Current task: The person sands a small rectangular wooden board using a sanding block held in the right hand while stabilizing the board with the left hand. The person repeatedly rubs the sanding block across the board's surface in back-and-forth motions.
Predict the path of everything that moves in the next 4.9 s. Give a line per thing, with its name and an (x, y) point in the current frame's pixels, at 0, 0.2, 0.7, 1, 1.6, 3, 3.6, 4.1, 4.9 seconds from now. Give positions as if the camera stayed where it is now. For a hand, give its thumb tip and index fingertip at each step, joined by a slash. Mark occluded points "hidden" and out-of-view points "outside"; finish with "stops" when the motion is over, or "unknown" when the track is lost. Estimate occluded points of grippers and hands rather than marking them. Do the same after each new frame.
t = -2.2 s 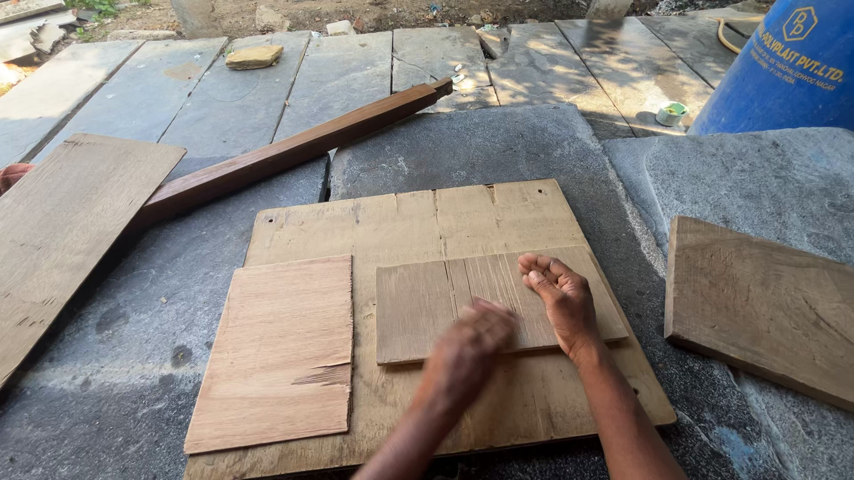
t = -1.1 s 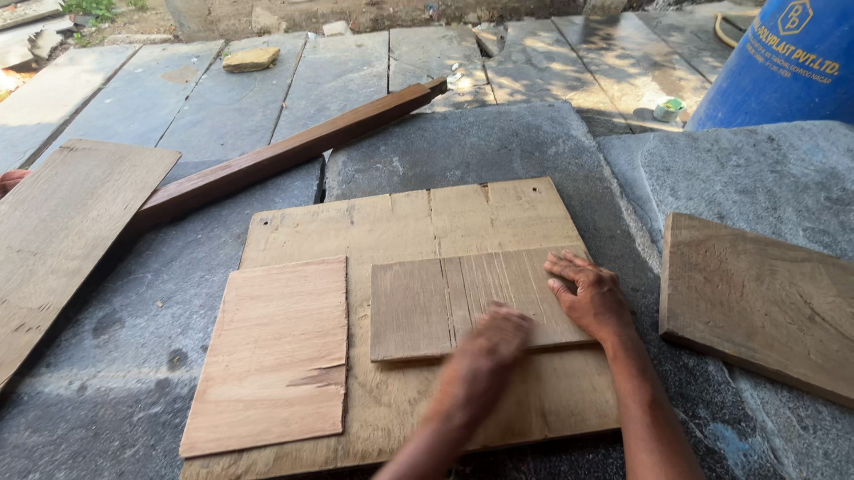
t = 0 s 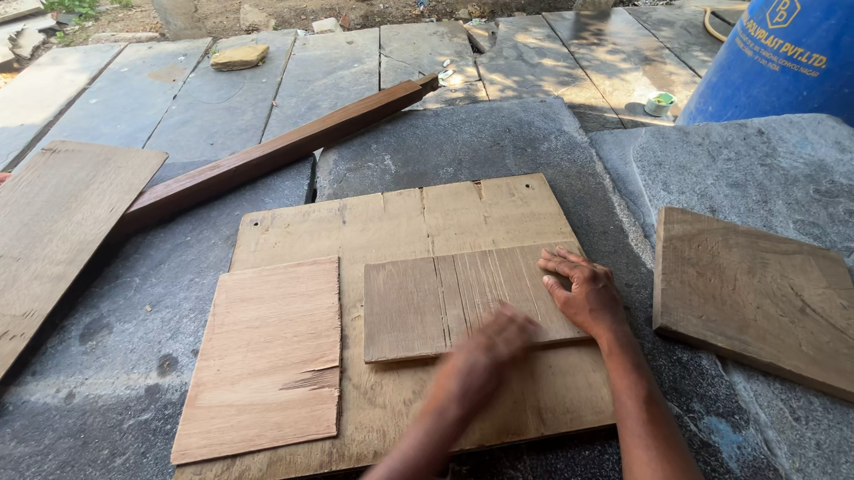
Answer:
left hand: (499, 340)/(526, 317) (496, 338)/(520, 313) (499, 350)/(525, 320) (486, 350)/(516, 332) (480, 360)/(507, 324) (452, 288)/(455, 264) (487, 320)/(509, 296) (464, 266)/(476, 252) (457, 300)/(473, 278)

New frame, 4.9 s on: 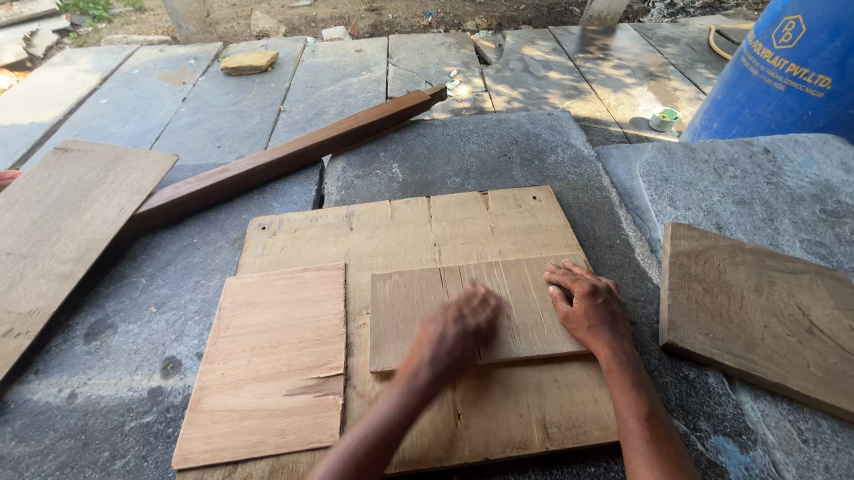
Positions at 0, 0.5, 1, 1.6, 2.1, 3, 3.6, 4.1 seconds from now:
small reddish sandpaper block: hidden hidden hidden hidden hidden (451, 327) (430, 368) (522, 327)
left hand: (463, 309)/(479, 287) (439, 303)/(445, 280) (423, 292)/(432, 275) (419, 308)/(434, 283) (426, 317)/(431, 292) (454, 344)/(454, 333) (414, 371)/(412, 309) (405, 372)/(405, 307)
right hand: (553, 289)/(548, 279) (553, 288)/(547, 277) (550, 288)/(546, 277) (551, 288)/(545, 277) (552, 289)/(545, 281) (458, 366)/(441, 315) (444, 369)/(433, 354) (518, 336)/(523, 320)

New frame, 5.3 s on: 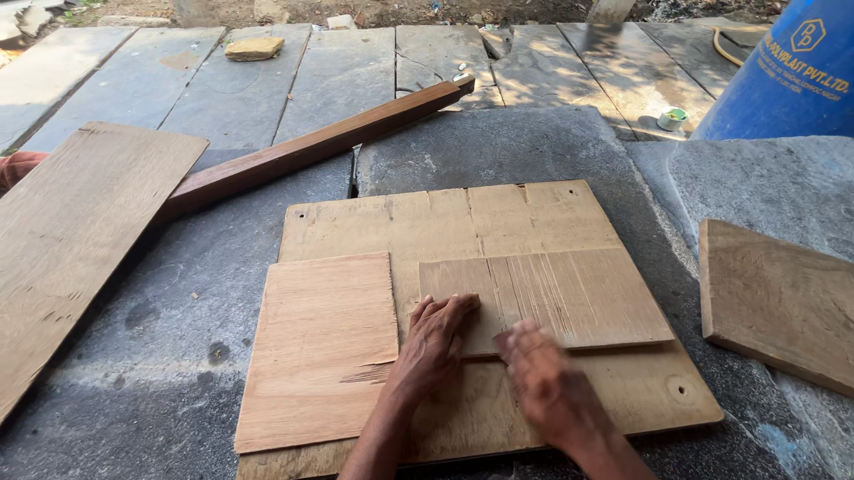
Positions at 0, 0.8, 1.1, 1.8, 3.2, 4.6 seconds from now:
small reddish sandpaper block: (508, 343) (494, 261) (460, 269) (434, 278) (452, 276) (452, 351)
left hand: (453, 341)/(472, 297) (438, 329)/(431, 285) (439, 332)/(423, 279) (444, 336)/(405, 272) (447, 340)/(415, 278) (416, 298)/(427, 293)
right hand: (523, 345)/(520, 343) (488, 274)/(482, 265) (466, 273)/(452, 266) (431, 293)/(420, 278) (449, 286)/(446, 290) (480, 352)/(464, 332)

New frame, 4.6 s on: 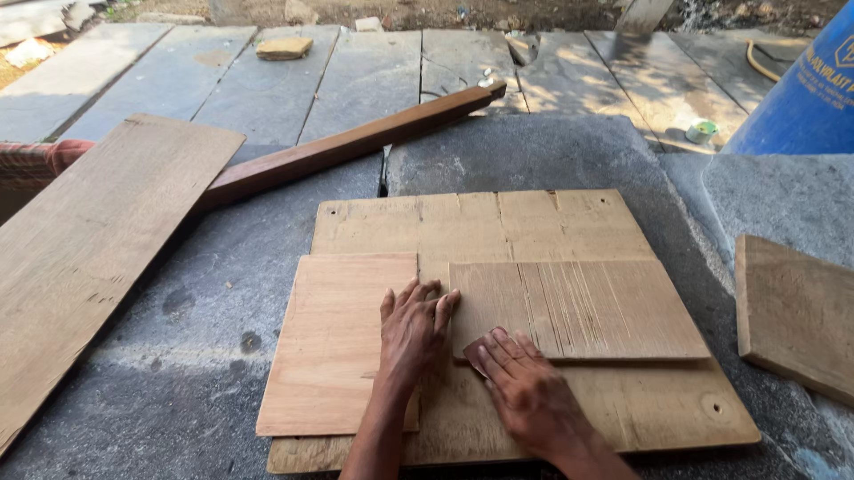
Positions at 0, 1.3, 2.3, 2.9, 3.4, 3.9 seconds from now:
small reddish sandpaper block: (480, 352) (463, 334) (461, 284) (464, 292) (466, 299) hidden
left hand: (445, 298)/(455, 293) (447, 298)/(454, 295) (457, 316)/(450, 308) (457, 315)/(449, 311) (455, 314)/(453, 295) (455, 318)/(452, 294)
right hand: (509, 354)/(493, 334) (475, 330)/(462, 337) (484, 267)/(484, 283) (494, 267)/(484, 276) (482, 297)/(472, 295) (537, 266)/(524, 262)

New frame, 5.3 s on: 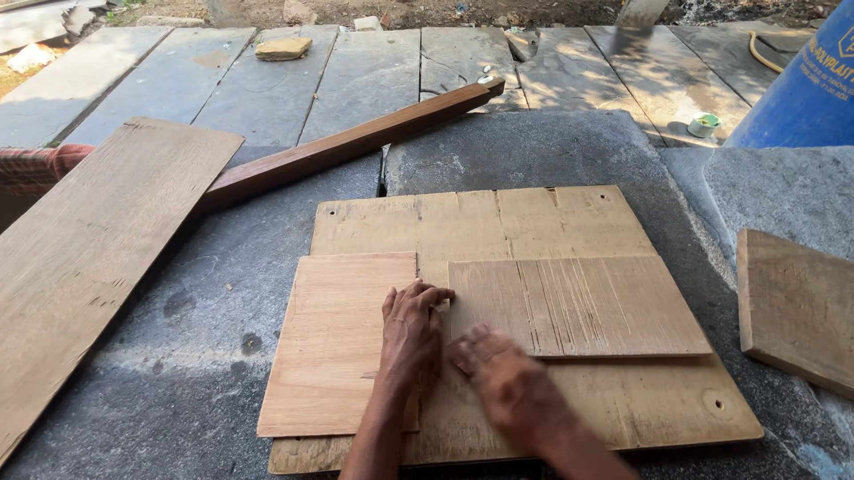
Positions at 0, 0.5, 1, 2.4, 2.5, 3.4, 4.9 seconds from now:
small reddish sandpaper block: (462, 351) (518, 329) (500, 350) (608, 321) (573, 336) (644, 318) (662, 312)
left hand: (434, 308)/(451, 292) (435, 308)/(452, 293) (460, 313)/(451, 294) (459, 319)/(466, 290) (476, 315)/(489, 299) (534, 356)/(538, 325) (534, 357)/(537, 327)
right hand: (479, 354)/(474, 346) (529, 344)/(519, 324) (514, 370)/(508, 358) (613, 335)/(607, 322) (584, 352)/(576, 338) (644, 332)/(629, 324) (671, 322)/(650, 324)

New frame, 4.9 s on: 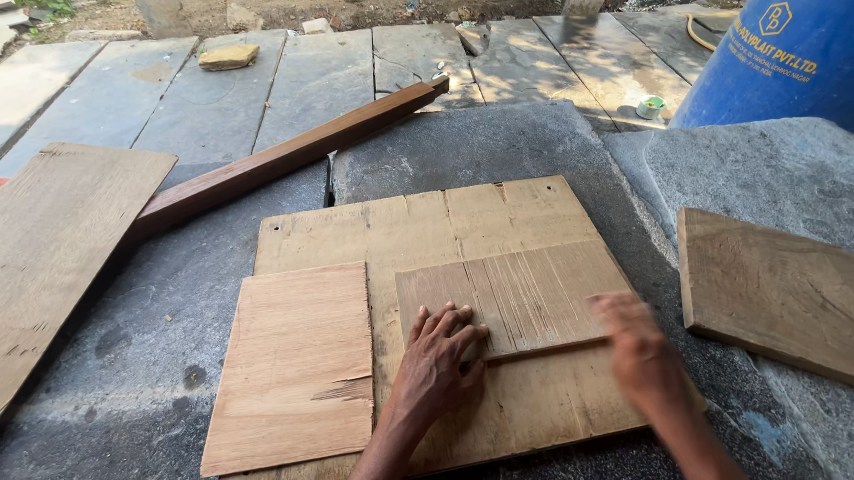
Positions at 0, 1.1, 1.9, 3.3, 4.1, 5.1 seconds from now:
small reddish sandpaper block: (603, 305) (564, 340) (611, 319) (627, 307) (603, 315) (615, 283)
left hand: (480, 361)/(483, 330) (485, 358)/(486, 330) (547, 350)/(520, 312) (561, 350)/(546, 314) (546, 352)/(540, 313) (544, 352)/(538, 309)
right hand: (610, 316)/(594, 318) (591, 346)/(579, 338) (617, 334)/(601, 320) (628, 324)/(611, 311) (630, 325)/(603, 312) (624, 302)/(606, 292)

